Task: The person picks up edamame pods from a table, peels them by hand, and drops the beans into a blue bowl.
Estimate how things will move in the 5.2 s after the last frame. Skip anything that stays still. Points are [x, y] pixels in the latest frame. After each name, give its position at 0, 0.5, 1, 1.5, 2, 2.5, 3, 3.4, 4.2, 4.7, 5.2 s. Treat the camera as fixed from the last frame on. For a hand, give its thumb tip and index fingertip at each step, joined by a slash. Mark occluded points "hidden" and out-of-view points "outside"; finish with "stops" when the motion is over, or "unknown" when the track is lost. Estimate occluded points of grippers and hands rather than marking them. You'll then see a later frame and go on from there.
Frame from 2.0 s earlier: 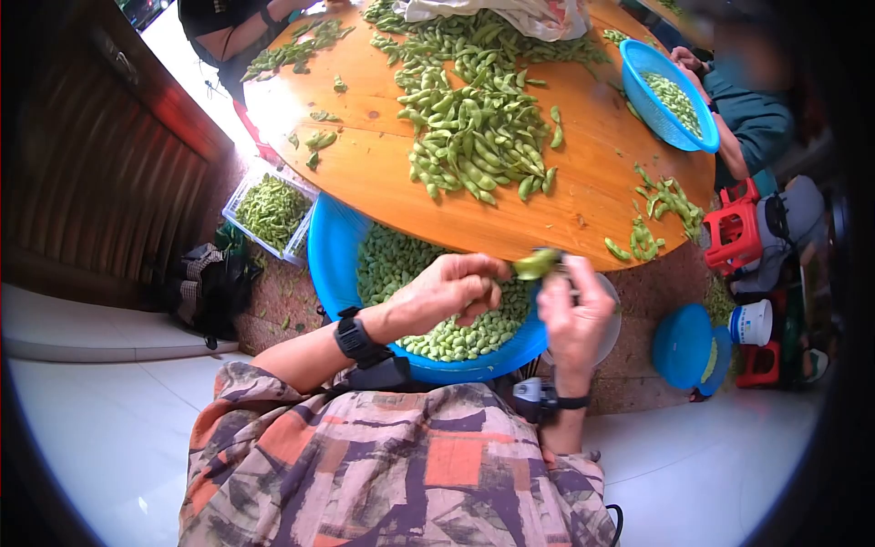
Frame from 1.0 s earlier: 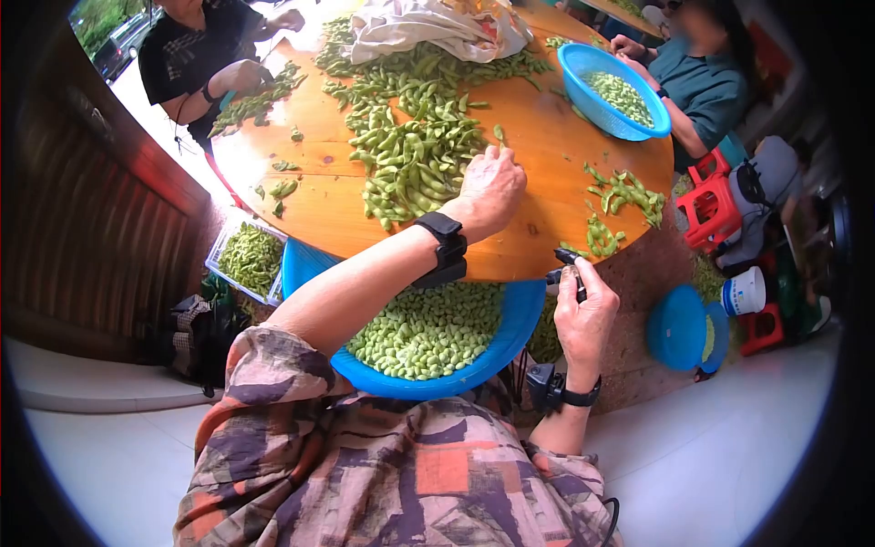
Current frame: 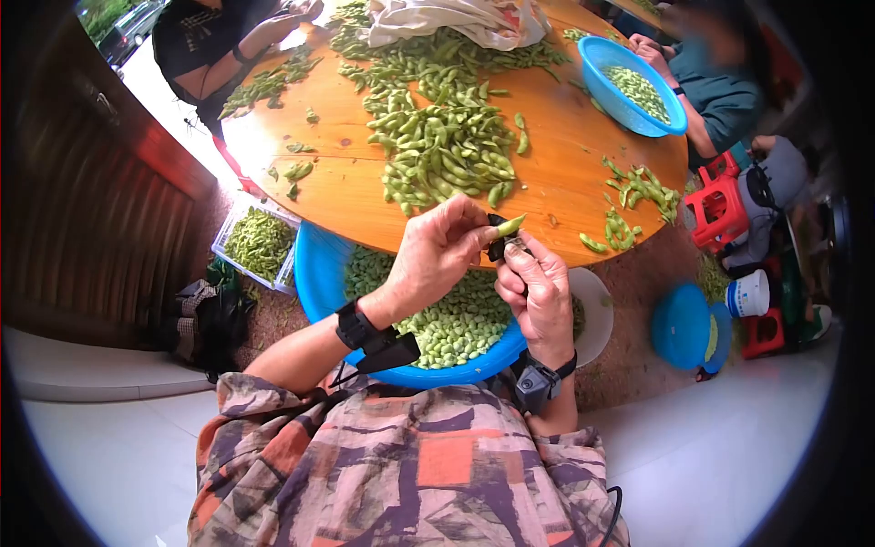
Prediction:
green edamame pod: [507, 227] [490, 233] [491, 238] [466, 212] hidden hidden hidden hidden hidden hidden hidden
green edamame pod: [495, 193] [495, 193] [495, 193] [495, 193] [500, 190] [499, 207] [484, 196] [494, 212] [500, 219] [508, 204] [514, 229]
left hand: [493, 236]/[486, 235] [475, 240]/[467, 236] [493, 254]/[487, 239] [471, 215]/[492, 209] [501, 209]/[484, 198] [492, 210]/[490, 213] [474, 195]/[470, 196] [486, 219]/[479, 219] [485, 215]/[485, 208] [489, 213]/[503, 205] [511, 241]/[511, 231]
right hand: [513, 247]/[501, 234] [493, 251]/[481, 237] [495, 257]/[483, 247] [478, 236]/[476, 217] [625, 276]/[628, 263] [512, 216]/[500, 214] [512, 222]/[500, 214] [503, 221]/[493, 219] [509, 224]/[496, 220] [504, 220]/[503, 224] [512, 262]/[513, 252]

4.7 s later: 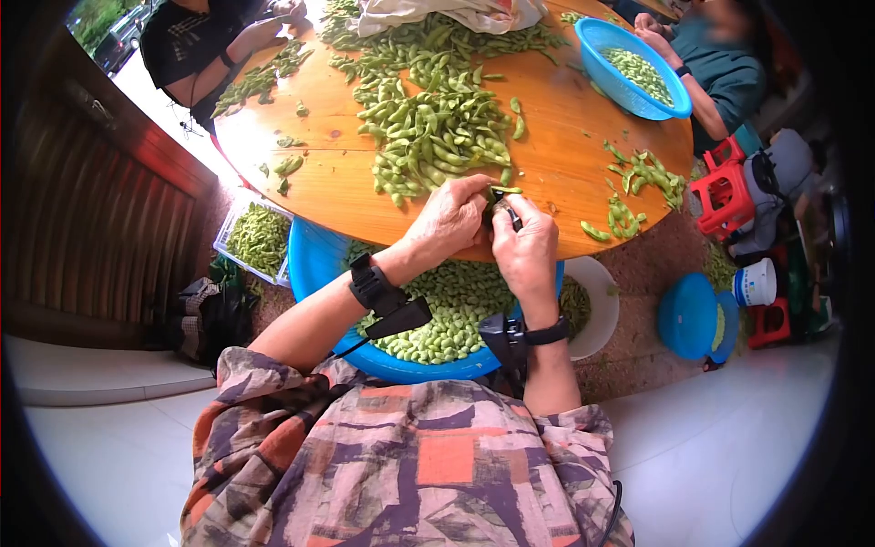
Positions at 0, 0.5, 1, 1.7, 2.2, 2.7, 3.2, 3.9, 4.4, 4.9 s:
green edamame pod: [503, 191] [510, 218] [507, 247] [492, 239] hidden hidden hidden hidden hidden hidden
green edamame pod: [506, 175] [506, 175] [506, 175] [506, 175] [506, 175] [513, 171] [512, 184] [502, 193] [498, 172] [508, 177]
left hand: [484, 202]/[499, 193] [506, 231]/[506, 220] [507, 254]/[504, 257] [501, 216]/[489, 229] [485, 257]/[487, 256] [505, 188]/[497, 177] [502, 198]/[494, 189] [503, 185]/[495, 189] [484, 166]/[504, 168] [488, 175]/[506, 165]
right hand: [499, 208]/[499, 213] [508, 254]/[509, 242] [522, 256]/[512, 238] [506, 224]/[499, 213] [643, 262]/[642, 241] [540, 196]/[528, 193] [526, 187]/[514, 183] [512, 192]/[499, 196] [512, 182]/[510, 163] [520, 185]/[516, 173]

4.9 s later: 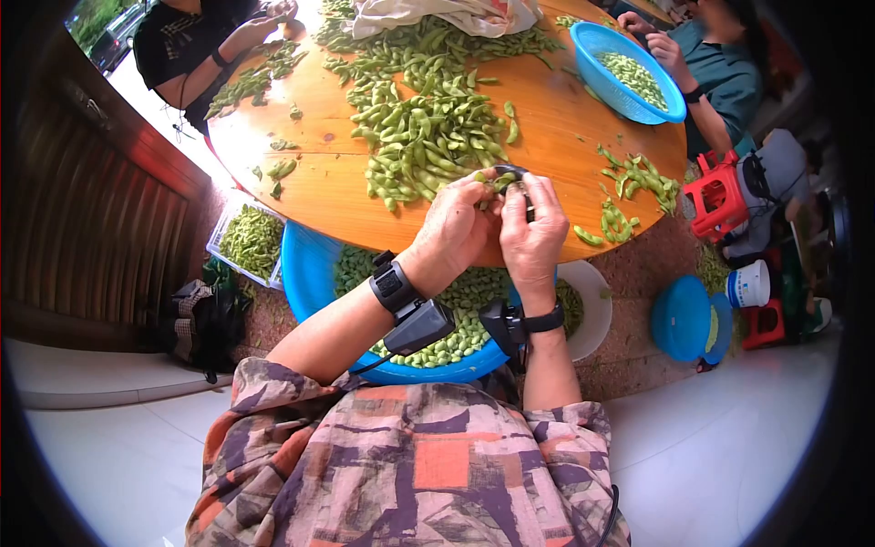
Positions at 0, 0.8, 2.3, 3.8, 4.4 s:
left hand: [482, 180]/[499, 170] [484, 172]/[487, 166] [496, 182]/[483, 169] [496, 179]/[506, 174] [498, 191]/[500, 188]
right hand: [514, 190]/[510, 178] [501, 191]/[510, 175] [580, 226]/[575, 211] [505, 189]/[505, 172] [521, 187]/[512, 179]

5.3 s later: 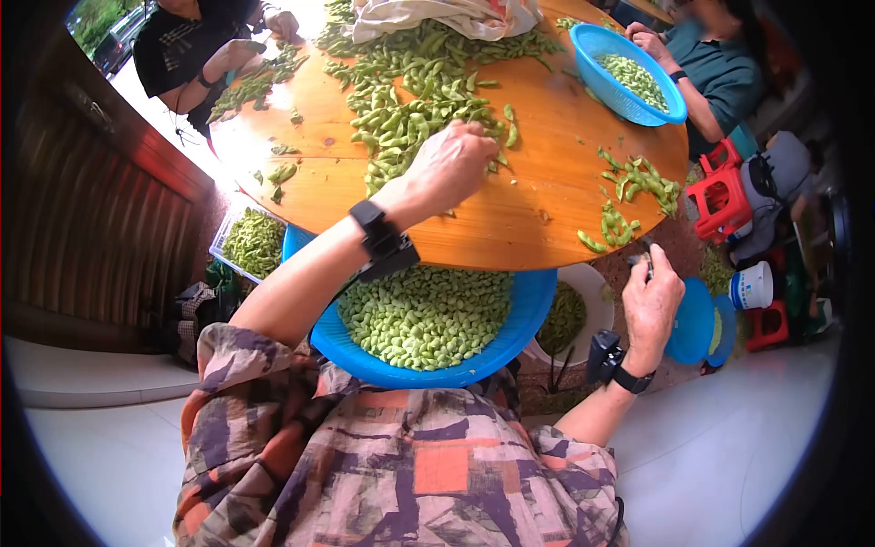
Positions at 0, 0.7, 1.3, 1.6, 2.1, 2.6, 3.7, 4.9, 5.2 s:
green edamame pod: hidden [516, 160] [516, 198] [524, 200] [529, 213] [528, 196] [519, 204] [514, 221] [519, 211]
left hand: [482, 168]/[489, 161] [513, 164]/[511, 178] [501, 196]/[495, 208] [511, 197]/[505, 210] [516, 200]/[513, 217] [517, 190]/[511, 202] [527, 215]/[514, 220] [513, 205]/[510, 213] [521, 209]/[516, 223]
right hand: [644, 260]/[645, 248] [545, 194]/[533, 180] [526, 207]/[513, 193] [534, 210]/[521, 199] [542, 222]/[532, 208] [535, 222]/[525, 213] [528, 225]/[518, 217] [523, 195]/[516, 183] [531, 199]/[524, 186]

